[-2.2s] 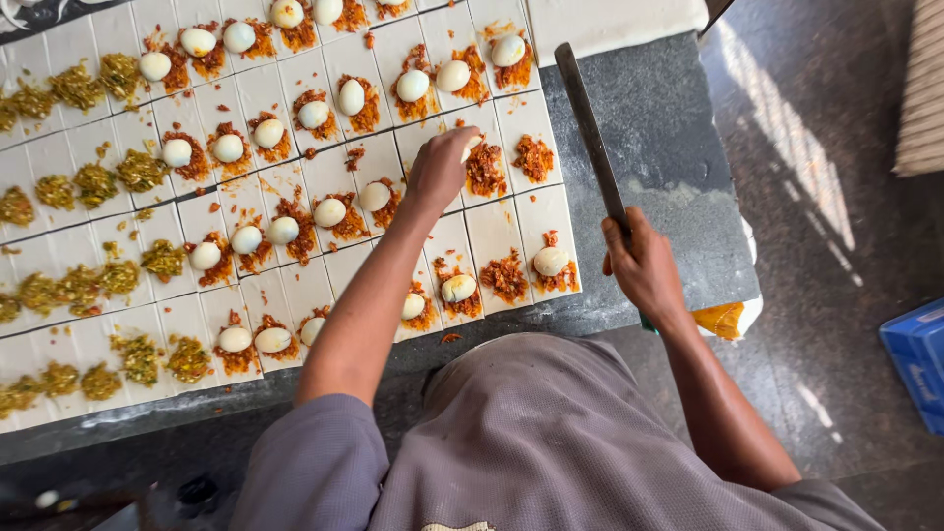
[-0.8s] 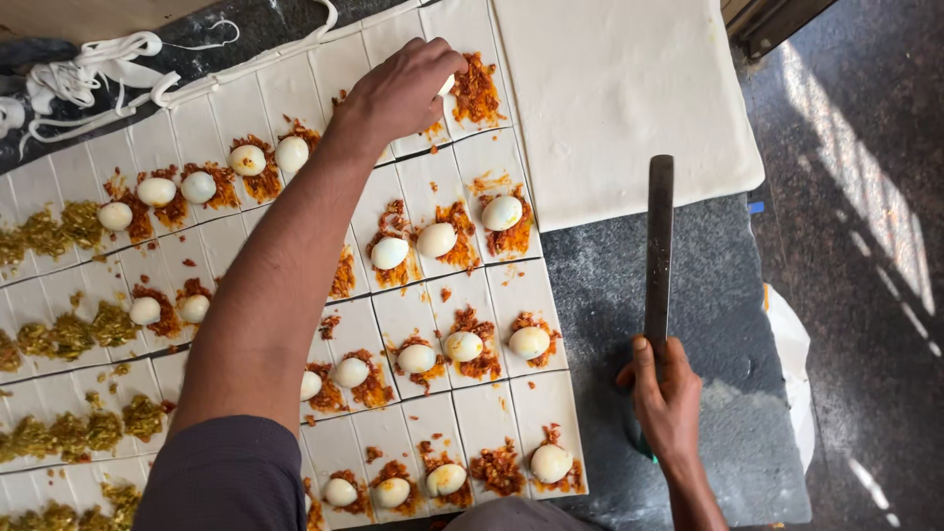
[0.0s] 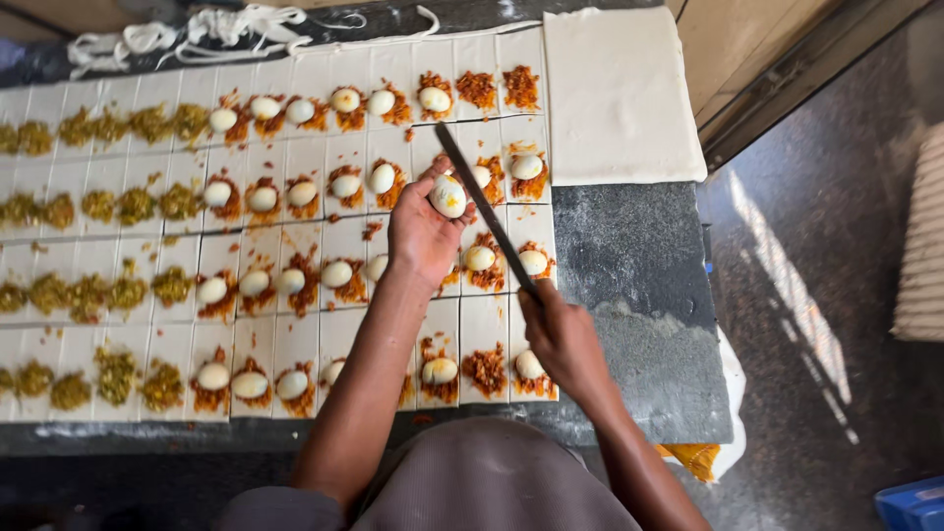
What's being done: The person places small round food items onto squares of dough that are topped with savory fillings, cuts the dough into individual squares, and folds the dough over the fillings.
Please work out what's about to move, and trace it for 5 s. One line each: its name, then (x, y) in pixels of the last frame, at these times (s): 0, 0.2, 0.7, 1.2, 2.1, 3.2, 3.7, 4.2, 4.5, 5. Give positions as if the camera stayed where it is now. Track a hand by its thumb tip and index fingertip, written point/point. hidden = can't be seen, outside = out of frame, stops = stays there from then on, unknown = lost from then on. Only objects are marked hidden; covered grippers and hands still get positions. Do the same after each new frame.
long knife with green handle: (500, 237) (462, 257) (443, 265) (433, 257) (448, 243) (447, 268) (449, 262) (465, 278) (586, 246) (667, 269)
peeled boiled egg: (448, 196) (427, 224) (414, 242) (409, 242) (416, 236) (417, 247) (423, 258) (424, 281) (475, 275) (474, 133)
white boiled egg half: hidden hidden hidden hidden hidden hidden hidden (409, 297) (457, 302) (461, 150)
left hand: (425, 180)/(443, 166) (402, 199)/(424, 185) (397, 213)/(413, 197) (391, 210)/(406, 199) (407, 196)/(423, 186) (414, 216)/(424, 204) (409, 221)/(435, 209) (409, 239)/(447, 232) (482, 269)/(486, 251) (466, 141)/(466, 127)
right hand: (525, 305)/(529, 307) (494, 323)/(509, 324) (483, 335)/(495, 337) (473, 334)/(487, 334) (483, 321)/(498, 329) (480, 333)/(495, 334) (482, 329)/(496, 325) (494, 338)/(506, 337) (586, 316)/(588, 321) (647, 292)/(642, 305)

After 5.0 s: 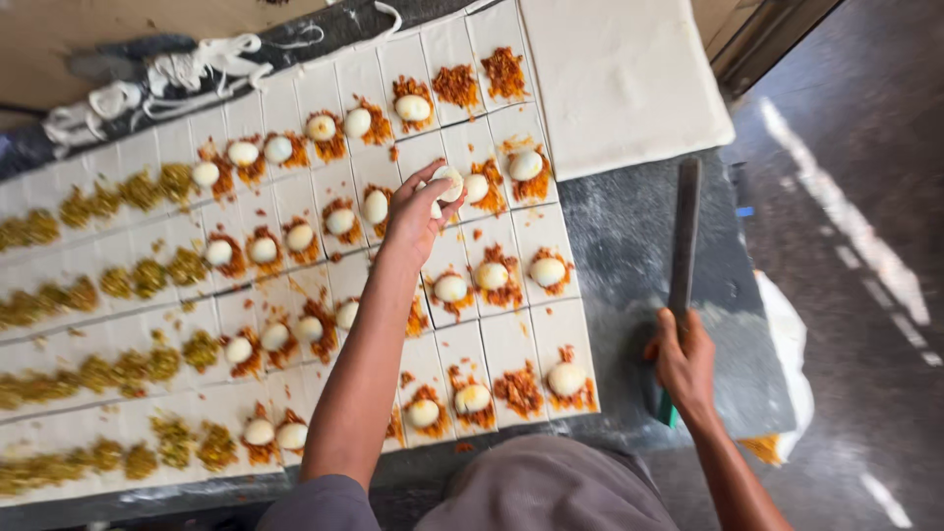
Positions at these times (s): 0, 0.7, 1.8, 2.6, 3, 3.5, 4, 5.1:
long knife with green handle: (681, 283) (661, 254) (649, 250) (674, 262) (674, 264) (681, 266) (685, 261) (682, 341)
peeled boiled egg: (445, 184) (447, 44) (497, 40) (519, 88) hidden hidden hidden hidden
white boiled egg half: (435, 208) (450, 56) hidden (469, 102) hidden hidden hidden hidden
sauce-stained boiled egg: (566, 379) (566, 379) (566, 379) (566, 379) (566, 379) (566, 379) (566, 379) (542, 345)
left hand: (444, 182)/(441, 164) (448, 63)/(451, 46) (480, 67)/(482, 53) (504, 300)/(498, 283) (579, 376)/(590, 358) (556, 367)/(565, 350) (474, 408)/(470, 388) (532, 355)/(542, 331)
right hand: (663, 312)/(660, 324) (645, 287)/(645, 301) (634, 280)/(636, 293) (657, 285)/(661, 305) (660, 292)/(663, 303) (666, 291)/(668, 299) (670, 287)/(674, 295) (666, 371)/(669, 381)

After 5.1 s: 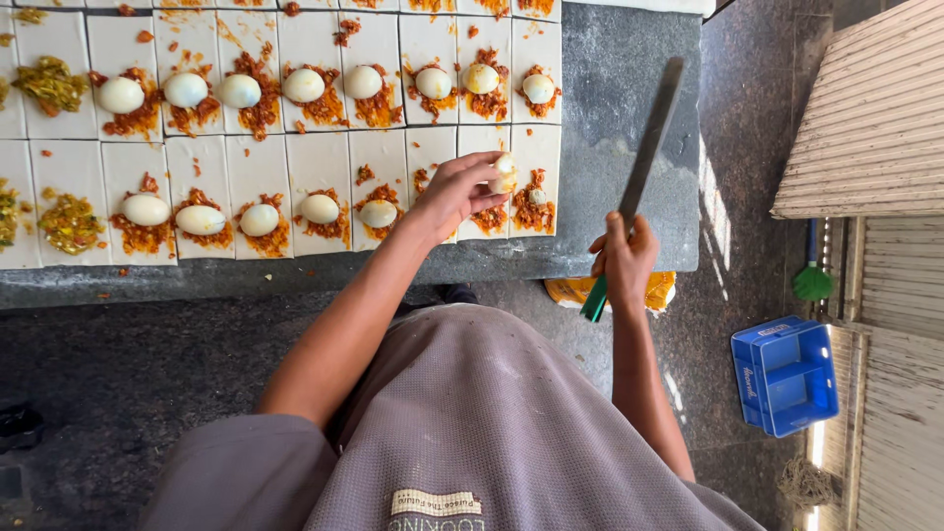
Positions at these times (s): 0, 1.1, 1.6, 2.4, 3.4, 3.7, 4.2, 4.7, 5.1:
long knife with green handle: (636, 186) (475, 168) (473, 169) (464, 172) (469, 169) (466, 171) (471, 178) stops
sauce-stained boiled egg: (501, 174) (456, 156) (461, 156) (446, 147) (438, 138) (439, 136) (435, 135) (424, 130) (411, 127)
left hand: (496, 172)/(506, 157) (455, 166)/(457, 136) (456, 170)/(459, 138) (445, 165)/(444, 129) (442, 154)/(443, 122) (445, 150)/(446, 123) (438, 145)/(444, 120) (432, 144)/(438, 123) (422, 139)/(424, 123)
right hand: (613, 214)/(611, 226) (501, 227)/(506, 216) (505, 226)/(507, 200) (500, 227)/(499, 201) (497, 229)/(502, 200) (495, 228)/(497, 200) (501, 231)/(503, 204) stops

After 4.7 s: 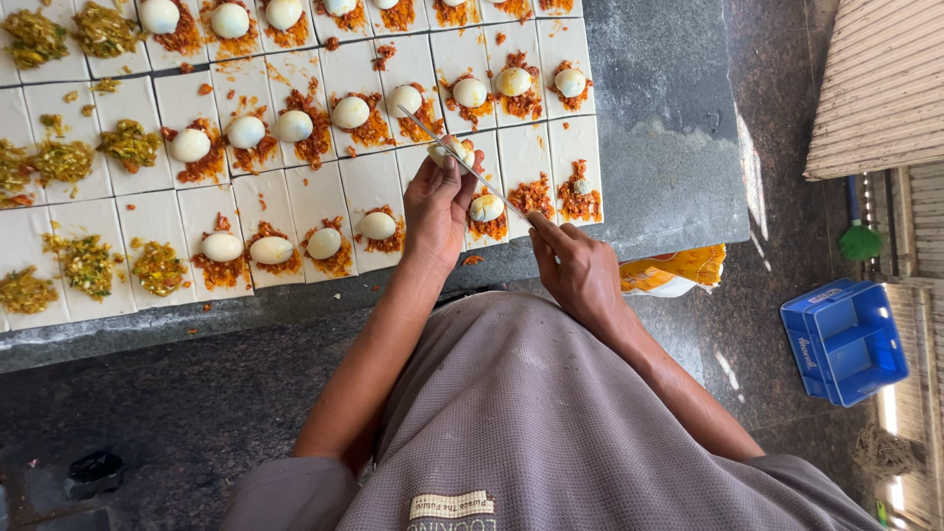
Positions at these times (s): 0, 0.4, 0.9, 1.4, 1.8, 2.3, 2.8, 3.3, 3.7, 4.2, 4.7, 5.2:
long knife with green handle: (494, 190) (495, 195) (499, 202) (552, 163) (660, 162) (646, 175) (640, 163) (617, 165) (614, 160) (612, 162) (607, 164) (624, 169)
sauce-stained boiled egg: (450, 153) (438, 152) (435, 155) (436, 168) (547, 162) (579, 160) (581, 171) stops
small sliver of boiled egg: hidden hidden (452, 152) (468, 124) (468, 124) (468, 124) (463, 141) (469, 137) (472, 139) (492, 161) (507, 187) (513, 196)
left hand: (452, 164)/(454, 143) (442, 161)/(441, 146) (435, 165)/(434, 153) (435, 173)/(437, 162) (538, 185)/(533, 155) (547, 181)/(552, 162) (447, 155)/(448, 131) (449, 146)/(457, 130) (456, 142)/(468, 125) (476, 155)/(484, 147) (505, 196)/(508, 180) (481, 139)/(469, 119)
right hand: (533, 237)/(531, 212) (535, 242)/(532, 215) (533, 240)/(528, 221) (575, 222)/(568, 216) (650, 195)/(643, 188) (639, 217)/(635, 208) (638, 199)/(635, 190) (618, 210)/(617, 202) (615, 208)/(611, 208) (612, 208)/(608, 203) (608, 208)/(604, 210) (620, 214)/(617, 214)

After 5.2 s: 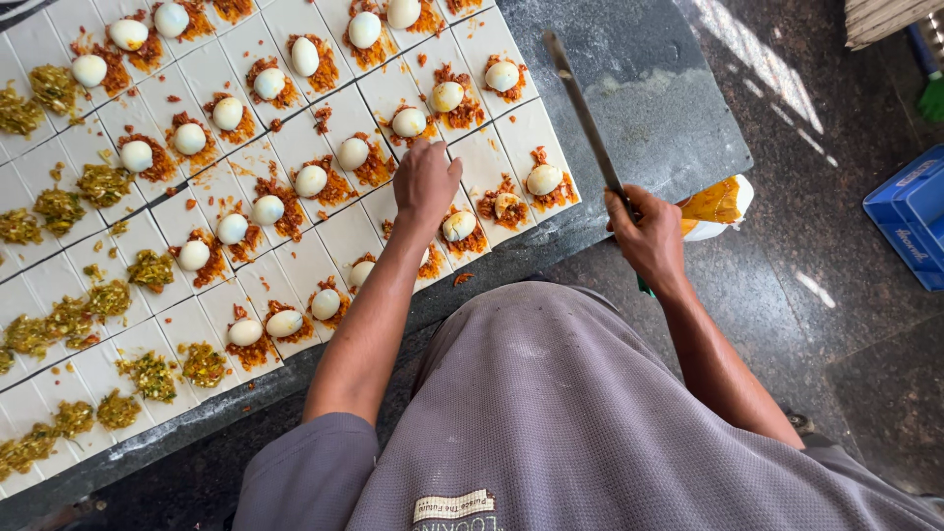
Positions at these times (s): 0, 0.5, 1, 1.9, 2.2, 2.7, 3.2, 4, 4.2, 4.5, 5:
long knife with green handle: (599, 150) (631, 163) (624, 158) (638, 155) (640, 161) (624, 175) (586, 273) (561, 285) (566, 297) (588, 284) (574, 279)
dough rectangle with red filling: (493, 186) (490, 191) (515, 211) (524, 206) (521, 213) (519, 204) (526, 209) stops
left hand: (457, 162)/(441, 147) (457, 150)/(451, 154) (505, 229)/(508, 196) (519, 232)/(498, 145) (511, 235)/(493, 165) (507, 225)/(494, 161) (505, 220)/(490, 164) (524, 198)/(508, 155) stops
right hand: (608, 198)/(608, 195) (626, 190)/(629, 194) (622, 182)/(623, 184) (633, 191)/(633, 198) (637, 190)/(639, 203) (621, 194)/(618, 208) (592, 303)/(603, 301) (564, 312)/(578, 316) (570, 324)/(584, 328) (589, 314)/(603, 320) (579, 306)/(593, 313)

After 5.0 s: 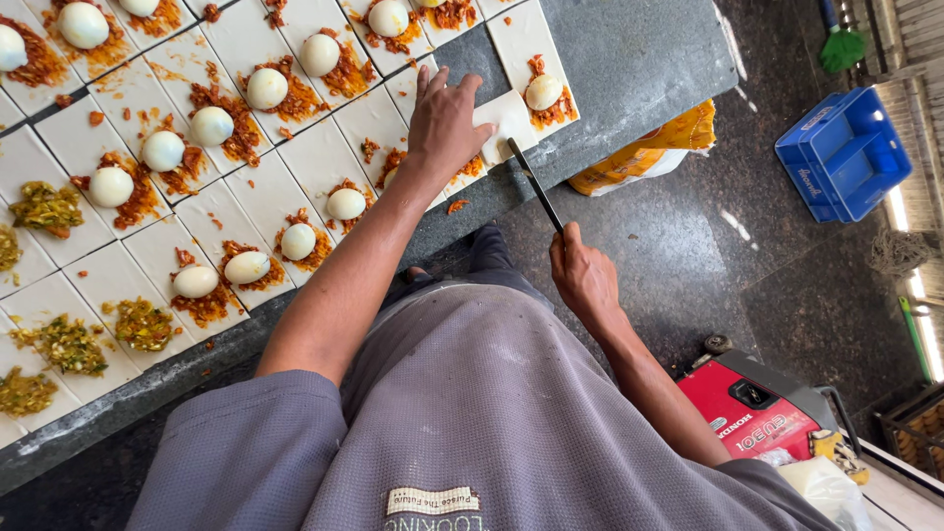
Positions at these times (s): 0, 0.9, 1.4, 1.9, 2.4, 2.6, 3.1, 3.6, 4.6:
long knife with green handle: (549, 209) (565, 206) (557, 208) (575, 223) (605, 224) (622, 216) (633, 202) (650, 175) (685, 126)
dough rectangle with red filling: (506, 127) (506, 127) (506, 127) (506, 127) (511, 126) (517, 127) (539, 119) (585, 30) (587, 60)
left hand: (493, 127)/(474, 75) (490, 129)/(472, 80) (489, 126)/(474, 78) (491, 129)/(478, 82) (507, 143)/(502, 92) (508, 143)/(502, 102) (542, 118)/(551, 82) (593, 35)/(618, 0) (551, 27)/outside
right hand: (554, 238)/(568, 244) (569, 233)/(583, 239) (559, 234)/(574, 237) (575, 251)/(586, 256) (597, 248)/(603, 255) (613, 240)/(618, 250) (623, 213)/(628, 225) (641, 178)/(644, 194) (675, 127)/(678, 138)

